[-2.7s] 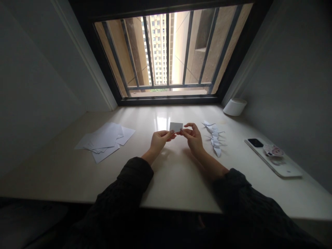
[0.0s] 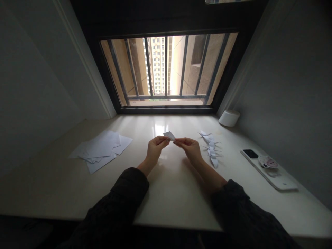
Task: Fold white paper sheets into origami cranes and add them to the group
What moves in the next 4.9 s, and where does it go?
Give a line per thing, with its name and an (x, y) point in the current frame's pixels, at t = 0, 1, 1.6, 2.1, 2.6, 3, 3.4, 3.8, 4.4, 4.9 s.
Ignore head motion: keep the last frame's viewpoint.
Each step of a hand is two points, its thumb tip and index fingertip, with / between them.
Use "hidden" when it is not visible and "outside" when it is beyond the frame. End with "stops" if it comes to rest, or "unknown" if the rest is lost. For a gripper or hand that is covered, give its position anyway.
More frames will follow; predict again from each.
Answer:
left hand: (170, 141)/(168, 139) (170, 140)/(169, 139) (170, 141)/(168, 139) (169, 141)/(167, 140) (170, 140)/(166, 141) (169, 140)/(162, 140) (170, 140)/(162, 130) (171, 142)/(165, 131) (169, 140)/(165, 134) (167, 139)/(162, 133)

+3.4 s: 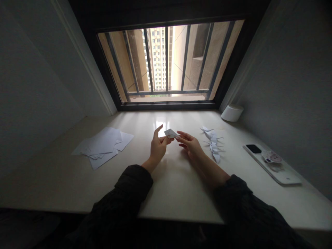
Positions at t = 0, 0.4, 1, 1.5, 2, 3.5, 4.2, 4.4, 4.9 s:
small folded white origami paper: (171, 133) (172, 134) (172, 134) (170, 134) (171, 133) (172, 137) (173, 136) (173, 138) (174, 140)
left hand: (171, 135)/(163, 126) (172, 137)/(166, 126) (171, 135)/(166, 130) (168, 134)/(164, 129) (170, 136)/(166, 127) (170, 135)/(170, 138) (171, 135)/(171, 140) (173, 137)/(172, 141) (175, 139)/(175, 144)
right hand: (177, 138)/(177, 132) (175, 139)/(176, 140) (174, 139)/(174, 140) (175, 140)/(172, 139) (176, 136)/(174, 141) (178, 136)/(177, 139) (182, 132)/(177, 134) (177, 136)/(176, 139) (177, 138)/(174, 135)

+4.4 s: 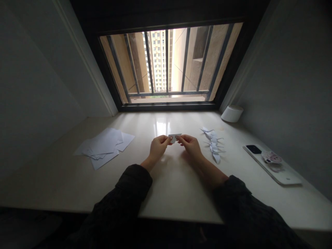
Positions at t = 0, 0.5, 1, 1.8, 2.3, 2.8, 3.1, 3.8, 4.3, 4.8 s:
small folded white origami paper: (174, 138) (174, 141) (172, 139) (173, 139) (179, 143) (175, 136) (174, 138) (172, 137) (170, 136) (171, 135)
left hand: (173, 137)/(172, 142) (175, 140)/(176, 144) (171, 136)/(174, 141) (171, 137)/(169, 131) (178, 144)/(177, 147) (177, 142)/(172, 140) (177, 141)/(173, 137) (170, 136)/(170, 137) (168, 135)/(168, 134) (173, 136)/(170, 128)
right hand: (177, 136)/(176, 140) (177, 138)/(174, 135) (176, 139)/(174, 136) (177, 138)/(175, 137) (179, 137)/(178, 141) (176, 139)/(179, 131) (178, 140)/(173, 132) (178, 138)/(177, 133) (174, 144)/(173, 139) (175, 140)/(175, 139)

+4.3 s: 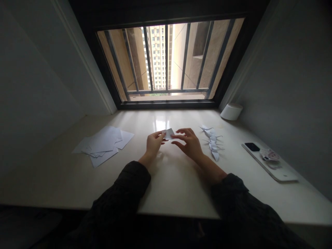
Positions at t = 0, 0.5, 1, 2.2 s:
left hand: (166, 132)/(167, 132) (172, 134)/(169, 126) (171, 137)/(171, 129) (172, 136)/(175, 130)

